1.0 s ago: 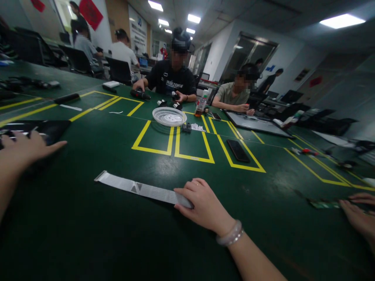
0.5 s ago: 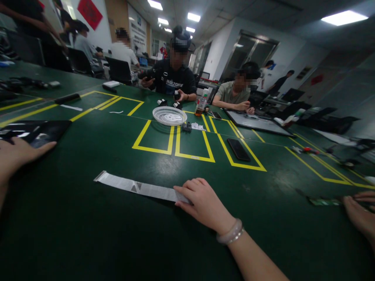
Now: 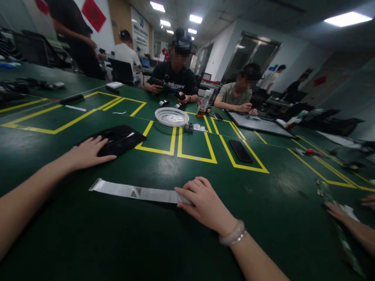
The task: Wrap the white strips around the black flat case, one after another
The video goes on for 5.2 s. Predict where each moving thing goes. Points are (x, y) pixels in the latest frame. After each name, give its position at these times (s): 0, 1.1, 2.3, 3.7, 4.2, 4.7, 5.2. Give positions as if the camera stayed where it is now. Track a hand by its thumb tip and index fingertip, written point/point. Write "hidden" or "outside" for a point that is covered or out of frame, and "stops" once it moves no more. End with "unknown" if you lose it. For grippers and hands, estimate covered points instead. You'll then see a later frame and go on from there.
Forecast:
black flat case: hidden (163, 183) (166, 183) hidden hidden (41, 136) (41, 136)
white ribbon strip: (142, 194) (149, 192) (151, 192) hidden hidden (62, 139) (153, 185)
right hand: (180, 204)/(174, 190) (186, 198)/(181, 188) (185, 199)/(183, 199) (185, 201)/(185, 201) (185, 202)/(184, 200) (186, 202)/(184, 200) (186, 199)/(180, 179)

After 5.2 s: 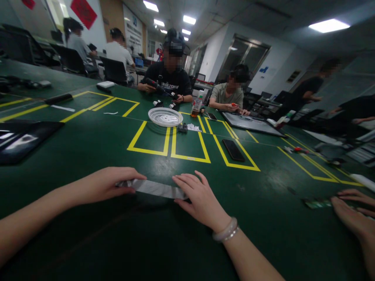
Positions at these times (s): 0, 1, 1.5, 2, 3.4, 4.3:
black flat case: (21, 140) (13, 137) (18, 137) hidden (156, 176) (154, 176)
white ribbon strip: (144, 187) (137, 187) (135, 189) (131, 195) (141, 182) (140, 183)
left hand: (133, 188)/(144, 179) (66, 135)/(45, 130) (44, 140)/(21, 142) unknown
right hand: (177, 200)/(172, 180) (178, 203)/(172, 191) (179, 199)/(171, 190) (176, 207)/(169, 196) (178, 195)/(170, 186) (180, 191)/(171, 183)

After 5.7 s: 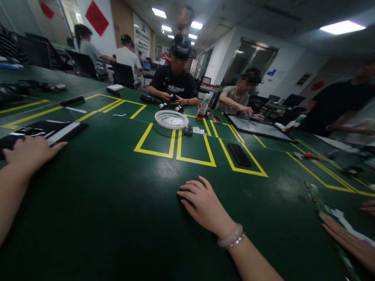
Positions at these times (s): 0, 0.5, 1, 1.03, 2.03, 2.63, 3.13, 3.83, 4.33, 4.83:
black flat case: (43, 138) (41, 138) (41, 138) (41, 138) (41, 138) (104, 155) (152, 167) (162, 184) stops
white ribbon strip: (47, 142) (54, 143) (73, 147) (79, 147) (142, 193) (139, 194) (133, 205) (146, 193) stops
left hand: (73, 141)/(43, 143) (70, 141)/(54, 142) (85, 145)/(81, 137) (90, 145)/(86, 137) unknown
right hand: (184, 200)/(176, 195) (184, 201)/(176, 196) (184, 201)/(176, 196) (184, 201)/(176, 195) (182, 206)/(175, 194) (181, 207)/(173, 194) (180, 214)/(170, 201) (187, 196)/(180, 192) (180, 201)/(173, 194) (179, 200)/(175, 193)

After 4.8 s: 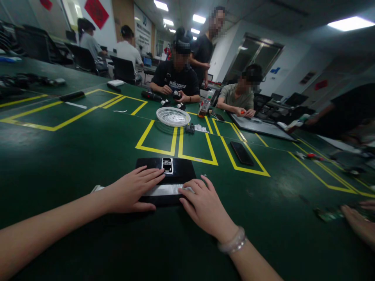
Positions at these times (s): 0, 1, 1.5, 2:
black flat case: (165, 182) (156, 165) (88, 140) (34, 135)
white ribbon strip: (146, 190) (141, 174) (89, 149) (46, 142)
left hand: (155, 209)/(167, 177) (149, 184)/(155, 161) (104, 143)/(91, 133) (69, 135)/(46, 139)
right hand: (182, 199)/(178, 192) (188, 194)/(184, 191) (188, 197)/(184, 195) (187, 198)/(184, 197)

